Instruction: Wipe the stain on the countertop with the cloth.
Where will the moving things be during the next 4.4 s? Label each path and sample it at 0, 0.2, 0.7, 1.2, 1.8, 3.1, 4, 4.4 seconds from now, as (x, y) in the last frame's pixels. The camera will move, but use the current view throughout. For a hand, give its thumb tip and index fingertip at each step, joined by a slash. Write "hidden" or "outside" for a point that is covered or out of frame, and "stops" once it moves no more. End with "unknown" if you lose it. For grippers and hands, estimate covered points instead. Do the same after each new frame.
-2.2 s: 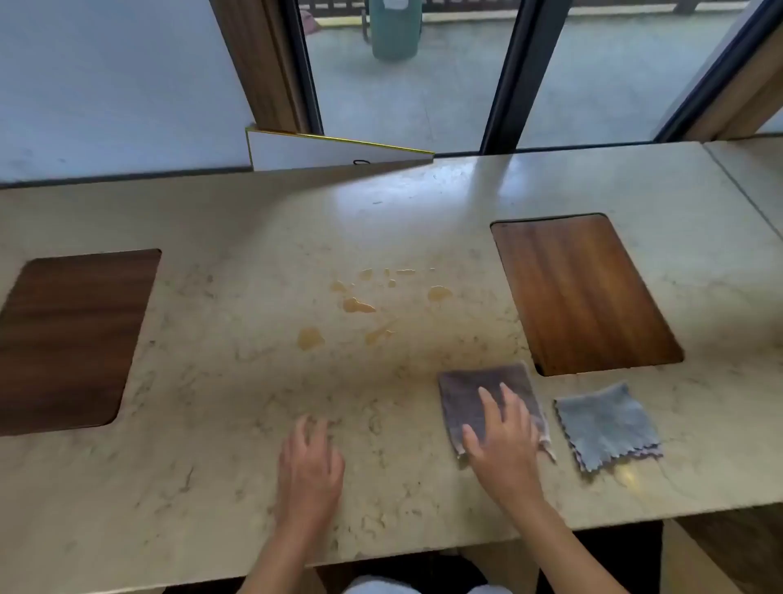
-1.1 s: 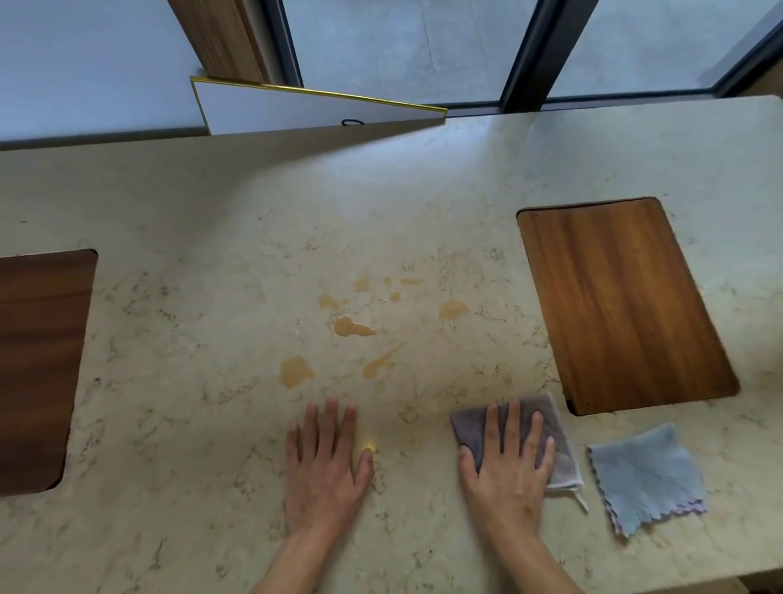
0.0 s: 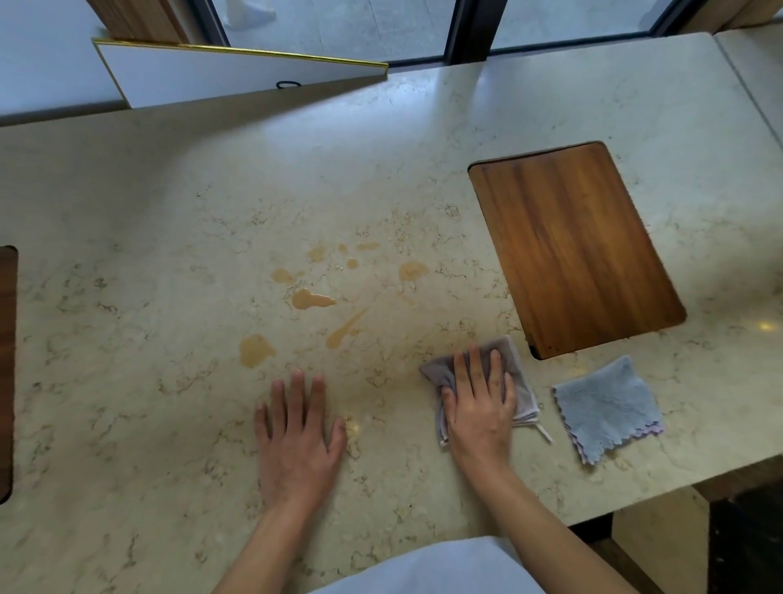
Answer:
folded purple-gray cloth: (483, 389) (482, 382) (471, 344) (453, 271) (427, 274) (383, 236) (248, 257) (269, 221)
left hand: (334, 419)/(308, 376) (334, 419)/(308, 375) (329, 398)/(307, 364) (241, 298)/(222, 279) (236, 295)/(218, 269) (191, 304)/(181, 280) (153, 346)/(148, 326) (142, 345)/(146, 328)
right hand: (452, 379)/(467, 352) (454, 375)/(465, 348) (449, 327)/(454, 308) (419, 266)/(434, 239) (401, 273)/(410, 250) (373, 232)/(380, 223) (221, 259)/(253, 259) (247, 222)/(266, 214)

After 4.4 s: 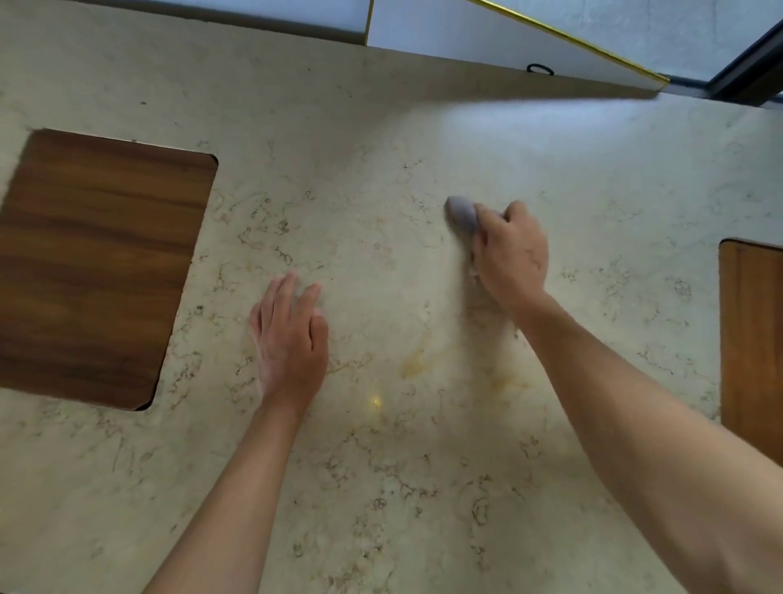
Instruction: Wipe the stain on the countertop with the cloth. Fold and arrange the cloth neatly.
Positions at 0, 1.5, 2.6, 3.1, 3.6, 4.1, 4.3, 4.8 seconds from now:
folded purple-gray cloth: (480, 228) (531, 345) (517, 407) (426, 328) (555, 435) (571, 587) outside outside
left hand: (309, 311)/(311, 290) (354, 325)/(346, 294) (333, 341)/(332, 310) (328, 343)/(330, 311) (335, 351)/(332, 311) (453, 472)/(478, 479) (549, 533)/(559, 543) outside
right hand: (466, 225)/(476, 216) (525, 320)/(516, 333) (507, 394)/(509, 391) (421, 315)/(421, 309) (546, 415)/(558, 413) (549, 501)/(525, 489) (584, 556)/(562, 519) outside

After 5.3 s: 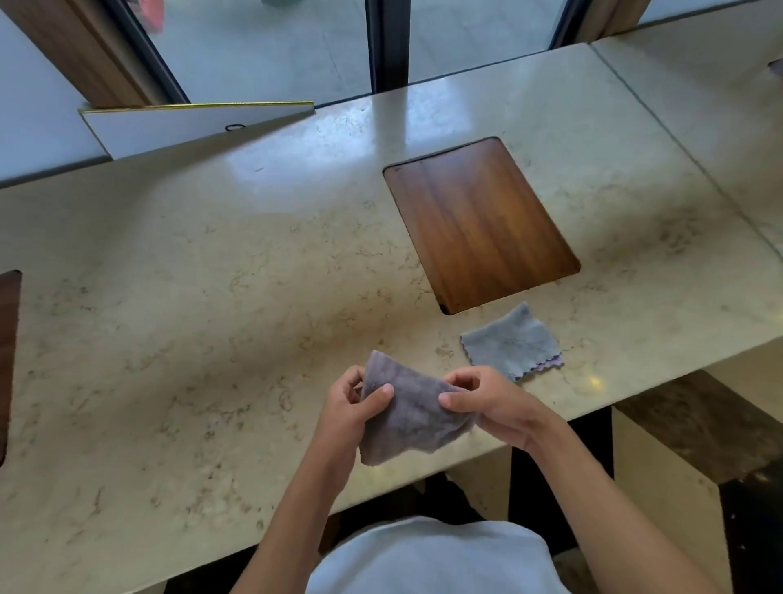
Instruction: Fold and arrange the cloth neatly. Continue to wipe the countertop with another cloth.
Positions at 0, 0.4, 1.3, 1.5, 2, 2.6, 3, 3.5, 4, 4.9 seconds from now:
folded purple-gray cloth: (410, 410) (428, 423) (415, 379) (413, 383) (414, 396) stops
light blue cloth with zigzag edges: (511, 344) (511, 344) (511, 344) (511, 344) (511, 344) (507, 350) (501, 321) (371, 377) (334, 325) (344, 317)
left hand: (397, 388)/(386, 389) (400, 398)/(402, 385) (388, 404)/(365, 388) (378, 415)/(369, 407) (381, 439)/(379, 442) (480, 337)/(471, 330) (470, 331)/(465, 328) (330, 373)/(336, 373) (299, 333)/(300, 331) (132, 380)/(114, 369)
right hand: (435, 401)/(434, 402) (450, 371)/(450, 401) (443, 375)/(457, 354) (456, 390)/(467, 377) (460, 409)/(473, 410) (525, 315)/(527, 290) (525, 304)/(535, 301) (392, 330)/(393, 332) (351, 286)/(353, 286) (320, 301)/(333, 307)

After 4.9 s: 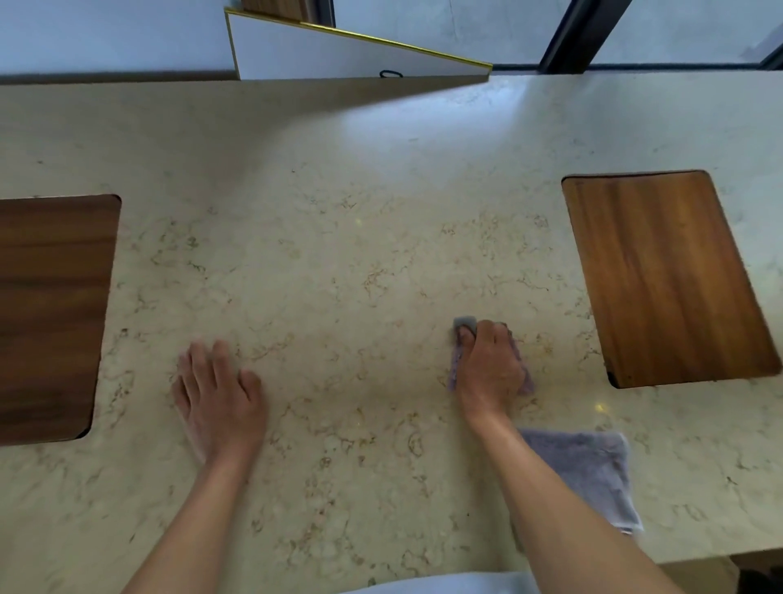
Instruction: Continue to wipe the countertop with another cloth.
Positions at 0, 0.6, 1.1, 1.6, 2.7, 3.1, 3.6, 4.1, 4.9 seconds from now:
light blue cloth with zigzag edges: (487, 353) (449, 324) (412, 320) (446, 277) (305, 330) (467, 255) (490, 281) (327, 308) (268, 215)
left hand: (243, 373)/(218, 349) (242, 375)/(218, 350) (243, 370)/(219, 349) (248, 346)/(228, 326) (246, 346)/(226, 327) (247, 346)/(228, 327) (246, 346)/(228, 326) (245, 346)/(227, 326) (200, 362)/(191, 336)
right hand: (469, 331)/(479, 339) (452, 308)/(463, 328) (407, 305)/(420, 328) (442, 270)/(456, 260) (316, 330)/(320, 340) (468, 249)/(479, 268) (489, 281)/(498, 290) (336, 303)/(344, 317) (272, 216)/(288, 220)

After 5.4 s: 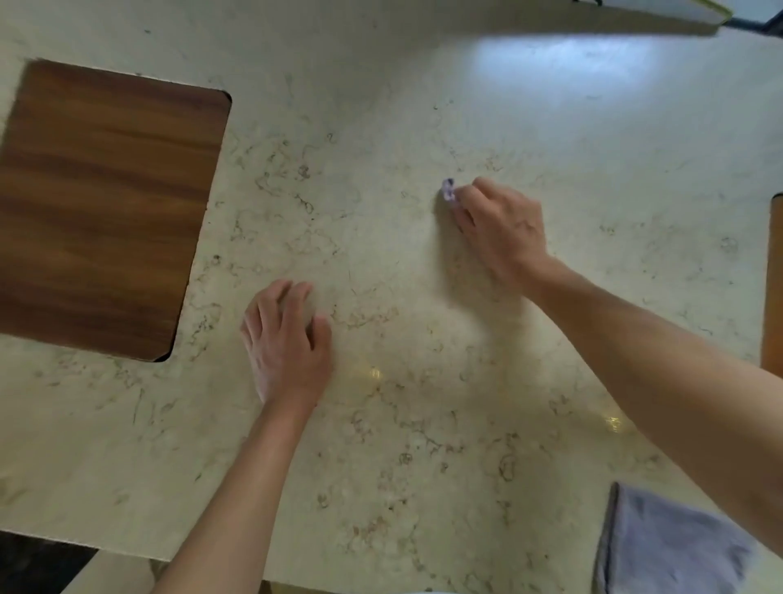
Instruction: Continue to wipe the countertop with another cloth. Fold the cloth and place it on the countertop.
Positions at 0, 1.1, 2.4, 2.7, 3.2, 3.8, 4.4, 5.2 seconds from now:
light blue cloth with zigzag edges: (453, 194) (692, 357) (697, 372) (437, 370) (522, 405) (615, 556) outside outside
left hand: (316, 317)/(305, 290) (337, 318)/(331, 280) (337, 317)/(333, 282) (338, 317)/(336, 282) (342, 321)/(335, 283) (626, 543)/(621, 531) outside outside
right hand: (453, 191)/(469, 205) (730, 343)/(699, 356) (723, 360)/(698, 374) (436, 369)/(435, 381) (524, 400)/(529, 409) (659, 518)/(619, 508) outside outside

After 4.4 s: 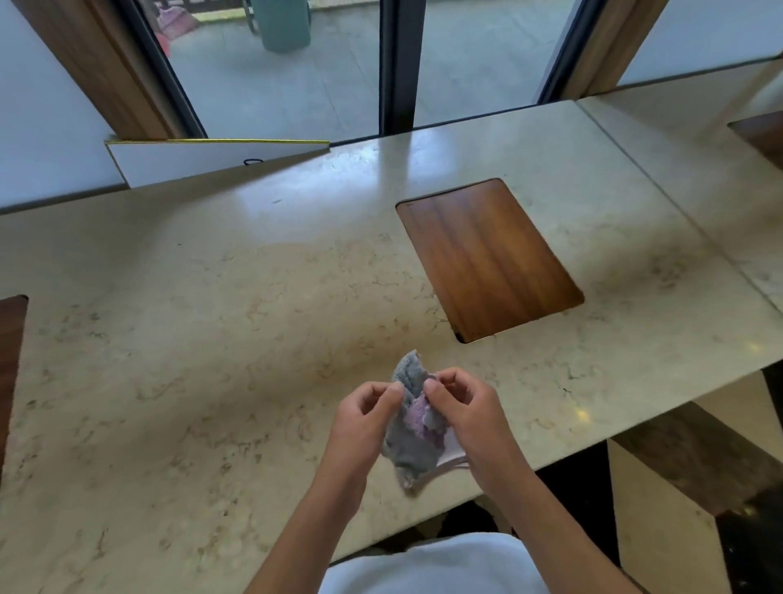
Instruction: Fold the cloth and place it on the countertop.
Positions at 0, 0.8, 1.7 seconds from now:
light blue cloth with zigzag edges: (415, 421) (541, 410) (542, 393)
left hand: (404, 384)/(410, 398) (508, 395)/(515, 403) (517, 412)/(514, 411)
right hand: (425, 382)/(421, 390) (567, 400)/(563, 396) (570, 403)/(597, 408)

